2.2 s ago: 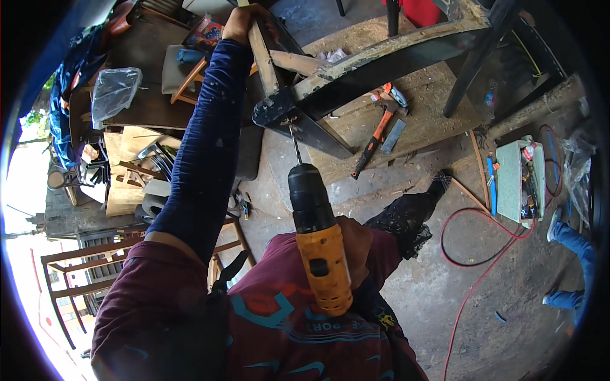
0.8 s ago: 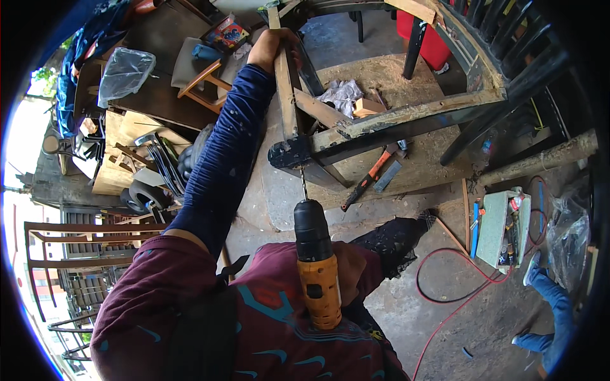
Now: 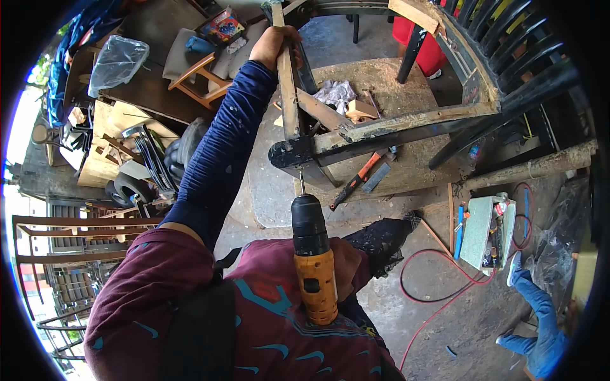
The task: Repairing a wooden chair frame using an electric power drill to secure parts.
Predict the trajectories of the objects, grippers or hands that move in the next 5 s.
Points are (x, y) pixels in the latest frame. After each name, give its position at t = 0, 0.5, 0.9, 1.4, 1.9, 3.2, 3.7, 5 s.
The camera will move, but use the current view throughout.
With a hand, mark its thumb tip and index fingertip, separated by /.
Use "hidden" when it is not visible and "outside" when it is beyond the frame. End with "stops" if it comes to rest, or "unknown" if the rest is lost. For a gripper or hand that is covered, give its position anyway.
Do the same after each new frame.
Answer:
yellow and black cordless drill: (313, 261) (317, 258) (320, 256) (323, 256) (324, 257) (324, 254) (324, 252) (326, 248)
right hand: (306, 253)/(322, 251) (309, 250)/(323, 245) (311, 245)/(324, 242) (312, 245)/(324, 239) (312, 246)/(325, 241) (311, 242)/(328, 238) (313, 239)/(332, 236) (321, 234)/(335, 229)

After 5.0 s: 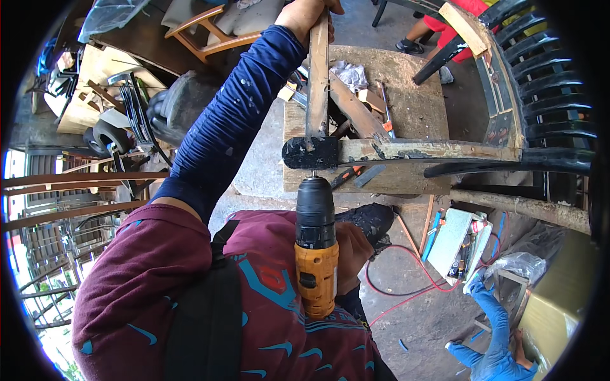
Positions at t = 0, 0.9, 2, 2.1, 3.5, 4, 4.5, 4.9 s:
yellow and black cordless drill: (316, 251) (314, 244) (306, 230) (309, 229) (312, 226) (302, 235) (299, 261) (302, 256)
black wooden chair frame with slatted back: (433, 150) (433, 151) (435, 140) (436, 140) (440, 135) (429, 130) (430, 120) (424, 113)
left hand: (327, 4)/(335, 12) (325, 1)/(333, 10) (338, 3)/(336, 8) (338, 2)/(337, 7) (344, 8)/(338, 13) (335, 5)/(329, 12) outside/(328, 6) outside/(325, 6)
right hand: (314, 235)/(328, 233) (310, 231)/(327, 228) (290, 235)/(294, 228) (286, 234)/(289, 227) (276, 219)/(275, 220) (257, 235)/(263, 230) (262, 259)/(267, 253) (269, 257)/(267, 249)

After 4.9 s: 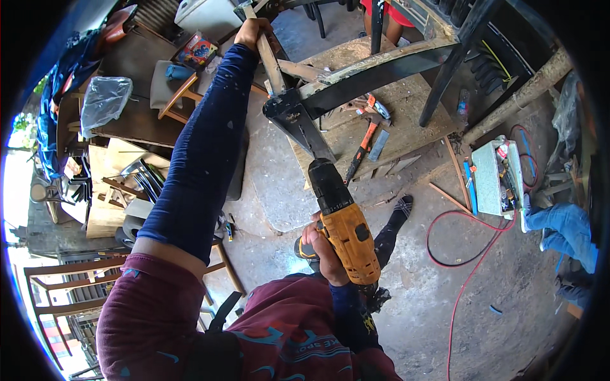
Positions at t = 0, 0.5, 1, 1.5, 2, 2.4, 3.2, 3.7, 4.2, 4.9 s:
yellow and black cordless drill: (343, 221) (339, 208) (337, 195) (338, 196) (339, 189) (344, 187) (356, 206) (365, 196) (361, 195) (353, 273)
black wooden chair frame with slatted back: (384, 67) (385, 66) (393, 70) (395, 72) (396, 69) (396, 68) (410, 88) (414, 80) (405, 75) (392, 62)
left hand: (270, 24)/(267, 32) (270, 25)/(271, 31) (275, 26)/(269, 32) (274, 28)/(272, 33) (275, 28)/(273, 33) (276, 29)/(272, 35) (279, 28)/(280, 32) (272, 25)/(273, 24) (267, 24)/(268, 27) (268, 23)/(271, 31)
right hand: (314, 236)/(309, 227) (311, 219)/(309, 214) (298, 215)/(297, 205) (301, 212)/(299, 208) (306, 198)/(306, 205) (309, 196)/(312, 201) (314, 210)/(320, 218) (325, 209)/(326, 219) (316, 207)/(322, 209) (342, 274)/(340, 268)

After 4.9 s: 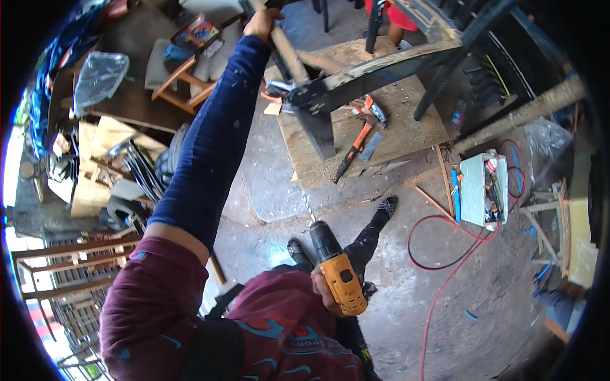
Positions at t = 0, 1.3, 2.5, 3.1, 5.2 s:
yellow and black cordless drill: (336, 269) (425, 175) (465, 173) (476, 163) (454, 141)
left hand: (277, 14)/(279, 22) (306, 250)/(296, 238) (346, 195)/(321, 184) (304, 112)/(268, 99) (325, 122)/(281, 90)
right hand: (326, 270)/(324, 263) (426, 193)/(428, 178) (474, 187)/(457, 153) (483, 178)/(471, 151) (462, 167)/(461, 162)

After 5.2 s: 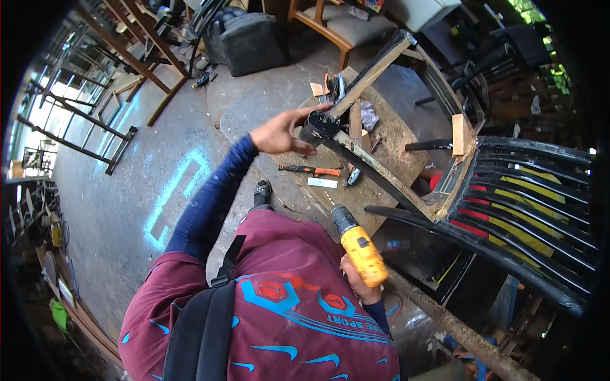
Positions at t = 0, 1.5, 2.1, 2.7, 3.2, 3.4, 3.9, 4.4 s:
yellow and black cordless drill: (358, 246) (428, 184) (434, 173) (434, 202) (435, 210) (439, 211) (453, 217) (439, 197)
black wooden chair frame with slatted back: (396, 186) (452, 177) (455, 185) (442, 209) (438, 209) (435, 211) (433, 214) (431, 214)
left hand: (317, 143)/(329, 98) (382, 93)/(378, 74) (387, 97)/(372, 71) (386, 99)/(374, 72) (385, 98)/(372, 73) (385, 95)/(374, 72) (382, 94)/(373, 74) (387, 92)/(374, 71)
right hand: (343, 261)/(346, 259) (402, 209)/(400, 213) (408, 200)/(413, 226) (398, 228)/(397, 244) (399, 234)/(399, 241) (403, 241)/(407, 236) (416, 247)/(417, 249) (402, 222)/(401, 223)

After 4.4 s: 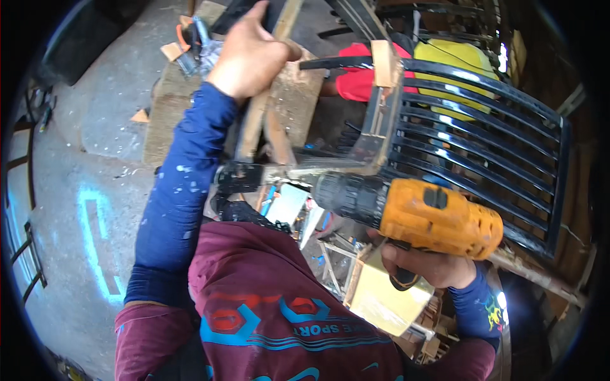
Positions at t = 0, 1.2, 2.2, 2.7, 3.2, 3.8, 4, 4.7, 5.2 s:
yellow and black cordless drill: (412, 211) (404, 208) (390, 201) (388, 201) (383, 197) (380, 193) (378, 192) (372, 187) (369, 186)
black wooden chair frame with slatted back: (367, 157) (362, 155) (363, 149) (361, 148) stops
left hand: (296, 48)/(261, 11) (286, 51)/(257, 11) (291, 48)/(261, 5) (289, 48)/(261, 5) (293, 48)/(262, 6) (291, 46)/(261, 5) (290, 46)/(261, 4) (285, 45)/(262, 3) (283, 45)/(260, 4)
right hand: (385, 256)/(378, 246) (377, 245)/(377, 239) (377, 229)/(371, 229) (375, 238)/(371, 235) (373, 230)/(366, 223) (373, 229)/(364, 210) (372, 227)/(363, 208) (367, 226)/(358, 207) (371, 222)/(359, 204)

